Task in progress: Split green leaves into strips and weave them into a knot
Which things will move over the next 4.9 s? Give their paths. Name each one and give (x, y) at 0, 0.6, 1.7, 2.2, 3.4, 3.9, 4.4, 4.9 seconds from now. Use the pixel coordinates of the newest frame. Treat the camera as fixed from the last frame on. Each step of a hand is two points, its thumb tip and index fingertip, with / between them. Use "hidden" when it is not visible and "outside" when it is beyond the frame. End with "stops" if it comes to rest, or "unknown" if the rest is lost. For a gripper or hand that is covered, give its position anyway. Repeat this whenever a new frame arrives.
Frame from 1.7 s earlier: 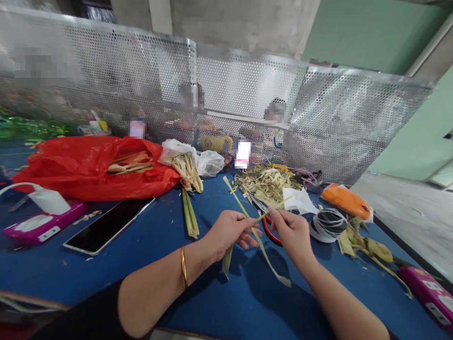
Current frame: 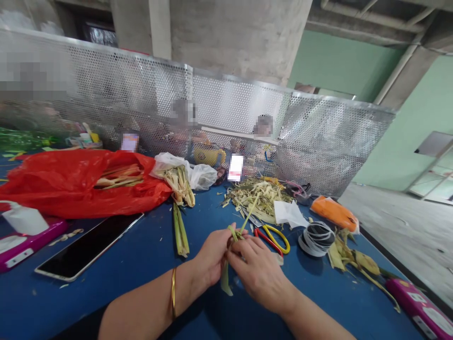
green leaf strip knot: (235, 237) (244, 238) (247, 238) (253, 237) (236, 233) (242, 239) (242, 235) (240, 234)
left hand: (239, 222)/(246, 232) (245, 233)/(250, 238) (250, 243)/(252, 244) (257, 252)/(257, 255) (243, 230)/(242, 234) (249, 238)/(249, 242) (248, 232)/(248, 243) (248, 231)/(247, 240)
right hand: (234, 260)/(227, 257) (248, 232)/(250, 239) (253, 232)/(250, 233) (256, 230)/(260, 248) (240, 249)/(243, 255) (251, 232)/(249, 229) (252, 235)/(248, 227) (259, 236)/(249, 236)

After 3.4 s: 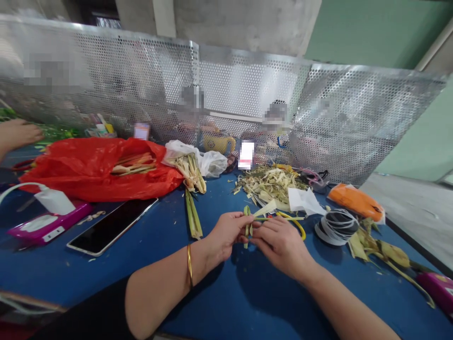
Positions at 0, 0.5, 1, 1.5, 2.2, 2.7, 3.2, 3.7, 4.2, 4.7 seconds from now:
green leaf strip knot: (248, 219) (255, 225) (255, 221) (254, 219) (259, 224) (261, 226) (265, 233) (269, 242) (275, 254) (271, 247)
left hand: (256, 216)/(255, 220) (263, 224)/(263, 228) (262, 218)/(261, 229) (262, 217)/(260, 226) (260, 223)/(262, 231) (259, 224)/(262, 231) (259, 237)/(263, 249) (268, 248)/(268, 261) (271, 262)/(277, 272) (272, 253)/(271, 266)
right hand: (254, 235)/(257, 241) (265, 219)/(262, 216) (265, 221)/(261, 213) (275, 222)/(263, 221) (267, 224)/(272, 239) (266, 232)/(271, 246) (265, 223)/(267, 226) (265, 225)/(268, 231) (270, 219)/(280, 229) (282, 208)/(285, 215)

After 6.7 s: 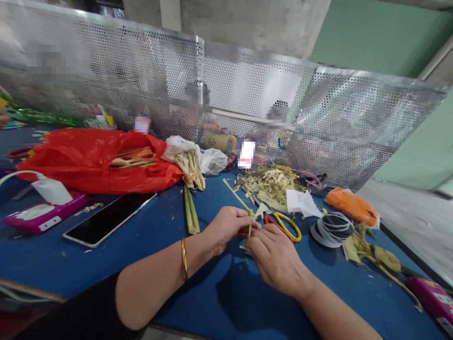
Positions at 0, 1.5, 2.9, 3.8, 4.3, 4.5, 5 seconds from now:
green leaf strip knot: (253, 217) (253, 216) (262, 247) (258, 221) (256, 221) (255, 222) (253, 218)
left hand: (259, 220)/(258, 228) (256, 213)/(254, 220) (274, 248)/(270, 261) (264, 227)/(264, 228) (266, 228)/(262, 224) (267, 229)/(262, 225) (259, 215)/(261, 220)
right hand: (250, 247)/(249, 256) (259, 228)/(265, 246) (257, 225)/(264, 237) (250, 247)/(240, 240) (252, 247)/(253, 258) (254, 249)/(253, 263) (250, 255)/(239, 254)

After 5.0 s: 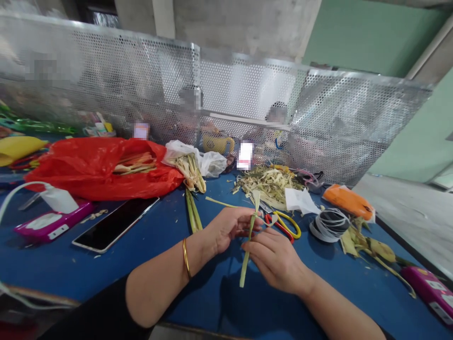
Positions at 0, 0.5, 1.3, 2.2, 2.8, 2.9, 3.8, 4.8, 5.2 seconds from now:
green leaf strip knot: (253, 217) (251, 216) (252, 221) (255, 240) (244, 220) (243, 219) (242, 219) (244, 217) (249, 223)
left hand: (259, 214)/(261, 219) (259, 215)/(256, 220) (256, 215)/(254, 229) (256, 248)/(251, 262) (247, 212)/(252, 225) (247, 209)/(251, 220) (246, 207)/(252, 218) (252, 208)/(255, 220) (256, 211)/(253, 224)
right hand: (252, 252)/(242, 252) (257, 224)/(256, 235) (260, 209)/(257, 221) (250, 222)/(254, 227) (256, 231)/(251, 232) (255, 231)/(249, 233) (241, 242)/(232, 238) (247, 234)/(241, 238) (256, 217)/(258, 226)

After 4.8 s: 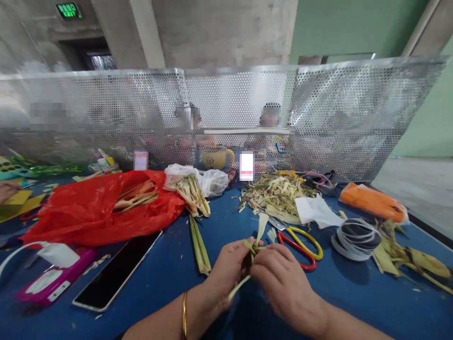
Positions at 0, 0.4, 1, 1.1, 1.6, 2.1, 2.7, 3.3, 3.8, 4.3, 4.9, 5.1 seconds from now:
green leaf strip knot: (253, 249) (259, 254) (259, 251) (260, 251) (262, 250) (251, 246) (266, 259) (255, 248) (258, 250) (259, 253) (263, 253) (263, 252)
left hand: (260, 238)/(265, 249) (264, 241)/(264, 254) (264, 241)/(264, 251) (265, 243)/(265, 248) (268, 256)/(268, 247) (258, 246)/(256, 242) (273, 277)/(276, 273) (261, 250)/(258, 247) (267, 251)/(263, 255) (267, 255)/(266, 259) (264, 259)/(267, 258) (264, 257)/(265, 255)
right hand: (258, 273)/(252, 277) (267, 244)/(271, 254) (266, 244)/(272, 255) (266, 244)/(272, 254) (265, 244)/(273, 254) (264, 263)/(249, 259) (274, 251)/(270, 258) (268, 243)/(268, 243) (276, 255)/(267, 252) (274, 247)/(273, 260) (267, 256)/(284, 267) (267, 255)/(282, 267)

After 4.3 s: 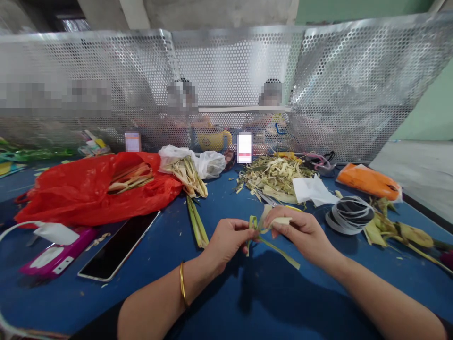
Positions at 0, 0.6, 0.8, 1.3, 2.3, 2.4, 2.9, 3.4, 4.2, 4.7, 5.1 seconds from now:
green leaf strip knot: (256, 229) (260, 229) (260, 228) (258, 227) (266, 248) (269, 250) (273, 256) (255, 230) (251, 227) (244, 222) (249, 219)
left hand: (264, 230)/(262, 234) (261, 235)/(263, 233) (260, 232)/(262, 231) (259, 232)/(262, 231) (263, 250)/(263, 262) (266, 258)/(267, 269) (273, 267)/(273, 276) (269, 234)/(267, 243) (264, 230)/(258, 240) (258, 223)/(253, 231) (262, 228)/(261, 229)
right hand: (271, 222)/(270, 234) (264, 232)/(280, 241) (264, 230)/(278, 241) (266, 226)/(262, 228) (264, 230)/(269, 239) (264, 226)/(272, 236) (276, 207)/(278, 218) (277, 204)/(277, 207) (269, 236)/(263, 230) (253, 260)/(245, 251) (258, 249)/(256, 251)

